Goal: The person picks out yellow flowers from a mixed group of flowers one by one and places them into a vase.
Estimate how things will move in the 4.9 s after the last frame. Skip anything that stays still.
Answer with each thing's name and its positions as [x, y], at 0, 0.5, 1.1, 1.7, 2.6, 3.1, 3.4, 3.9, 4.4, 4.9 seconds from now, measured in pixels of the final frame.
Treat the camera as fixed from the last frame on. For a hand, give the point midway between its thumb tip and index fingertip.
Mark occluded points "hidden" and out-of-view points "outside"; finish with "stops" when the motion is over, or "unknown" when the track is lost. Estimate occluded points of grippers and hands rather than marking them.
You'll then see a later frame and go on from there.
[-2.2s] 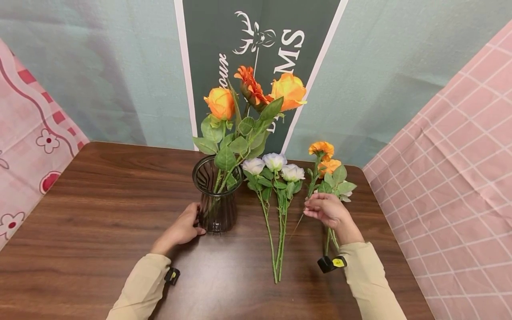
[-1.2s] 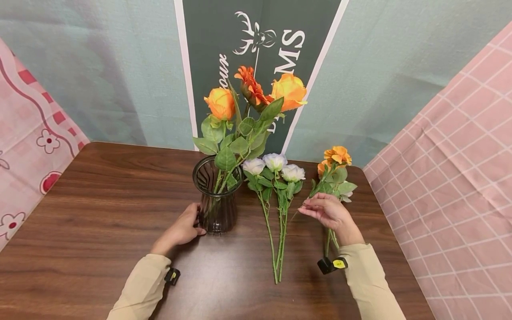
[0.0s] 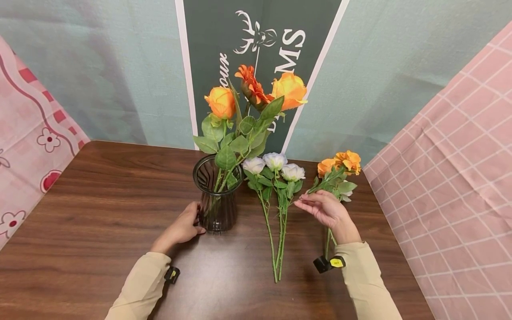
orange carnation stem: [330, 178] [333, 175] [341, 171] [349, 162] [356, 142] [357, 130] [348, 126] [331, 122] [312, 125] [302, 129]
right hand: [314, 199] [317, 197] [323, 189] [328, 177] [333, 156] [317, 145] [306, 145] [285, 148] [270, 155] [261, 160]

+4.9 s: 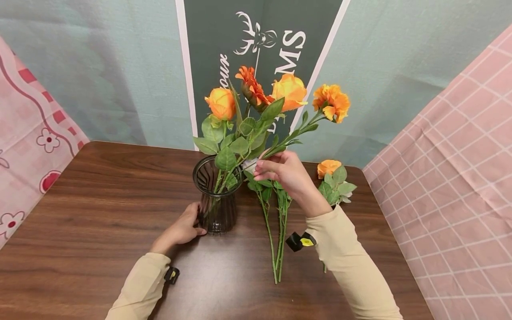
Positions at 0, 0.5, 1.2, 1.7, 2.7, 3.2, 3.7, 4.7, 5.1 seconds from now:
orange carnation stem: [302, 130] [297, 130] [297, 129] [289, 131] stops
right hand: [261, 162] [255, 165] [263, 160] [253, 165] [260, 171] [286, 175] [308, 187] [341, 211] [339, 217]

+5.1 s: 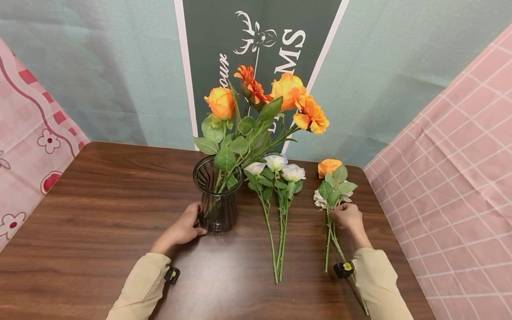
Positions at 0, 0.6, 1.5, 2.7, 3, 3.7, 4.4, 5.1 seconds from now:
yellow-orange rose stem: [331, 193] [331, 193] [328, 191] [329, 186] [330, 185] [328, 188] [323, 194] [319, 193]
right hand: [340, 216] [338, 219] [340, 216] [340, 212] [335, 211] [328, 209] [319, 211] [313, 212]

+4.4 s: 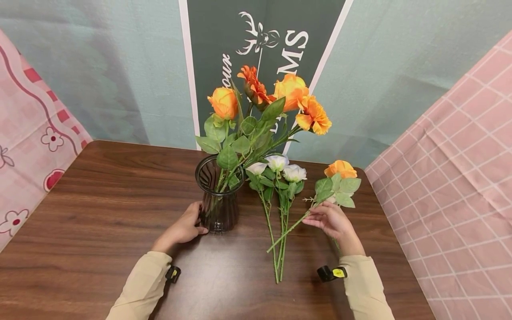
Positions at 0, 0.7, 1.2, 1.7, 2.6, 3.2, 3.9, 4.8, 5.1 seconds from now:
yellow-orange rose stem: [326, 193] [323, 193] [324, 193] [323, 192] [323, 185] [327, 172] [332, 152] [325, 135] [317, 134]
right hand: [320, 212] [315, 212] [314, 210] [314, 210] [314, 202] [319, 189] [323, 171] [295, 154] [285, 154]

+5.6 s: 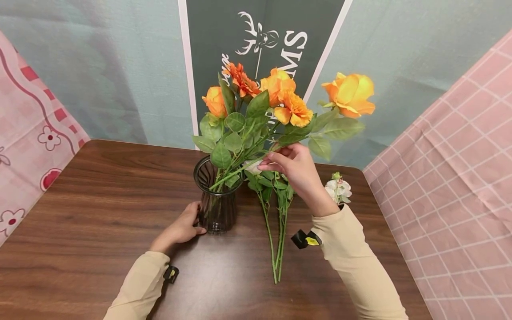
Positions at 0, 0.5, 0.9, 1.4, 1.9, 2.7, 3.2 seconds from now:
yellow-orange rose stem: [307, 130] [300, 129] [293, 127] [291, 126] [285, 129] [281, 132] [276, 128]
right hand: [272, 154] [264, 155] [255, 160] [254, 165] [250, 168] [245, 172] [255, 160]

